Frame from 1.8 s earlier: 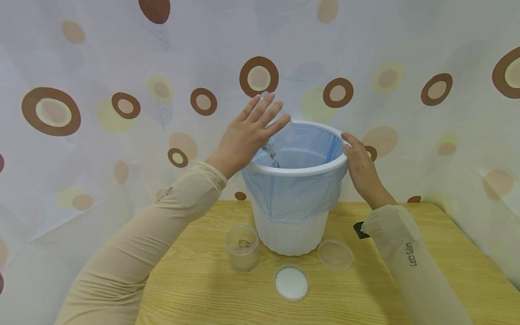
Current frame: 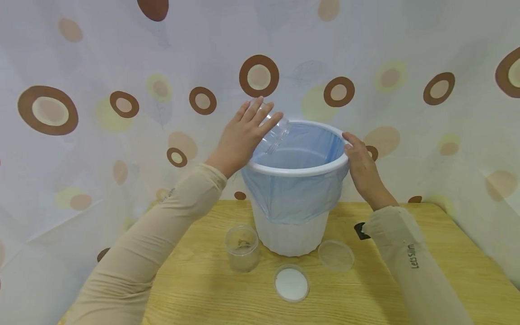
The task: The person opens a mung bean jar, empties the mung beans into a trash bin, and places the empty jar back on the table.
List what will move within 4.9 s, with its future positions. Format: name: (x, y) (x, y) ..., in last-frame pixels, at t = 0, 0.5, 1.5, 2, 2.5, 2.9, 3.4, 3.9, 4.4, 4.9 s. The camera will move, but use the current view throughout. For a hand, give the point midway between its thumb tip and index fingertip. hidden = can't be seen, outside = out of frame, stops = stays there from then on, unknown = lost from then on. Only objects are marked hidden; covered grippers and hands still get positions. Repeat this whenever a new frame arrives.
large clear plastic jar: (267, 127) (265, 126) (259, 119) (258, 116) (258, 117) (257, 119) (262, 122) (271, 131) (281, 143) (295, 161)
left hand: (272, 122) (270, 123) (261, 122) (262, 121) (263, 124) (262, 126) (267, 128) (274, 133) (284, 144) (296, 166)

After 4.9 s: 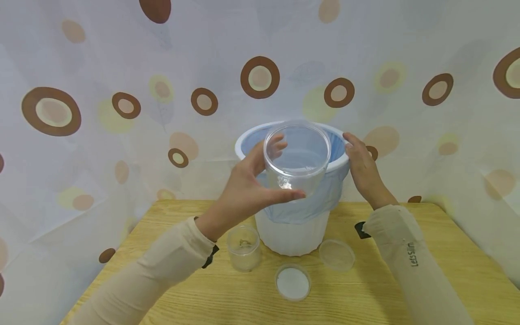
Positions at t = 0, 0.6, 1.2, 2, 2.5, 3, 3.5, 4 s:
large clear plastic jar: (297, 161) (316, 196) (324, 219) (327, 239) (332, 247) (336, 261) (334, 266) (335, 270)
left hand: (298, 165) (317, 196) (326, 219) (331, 235) (334, 243) (335, 258) (334, 262) (334, 267)

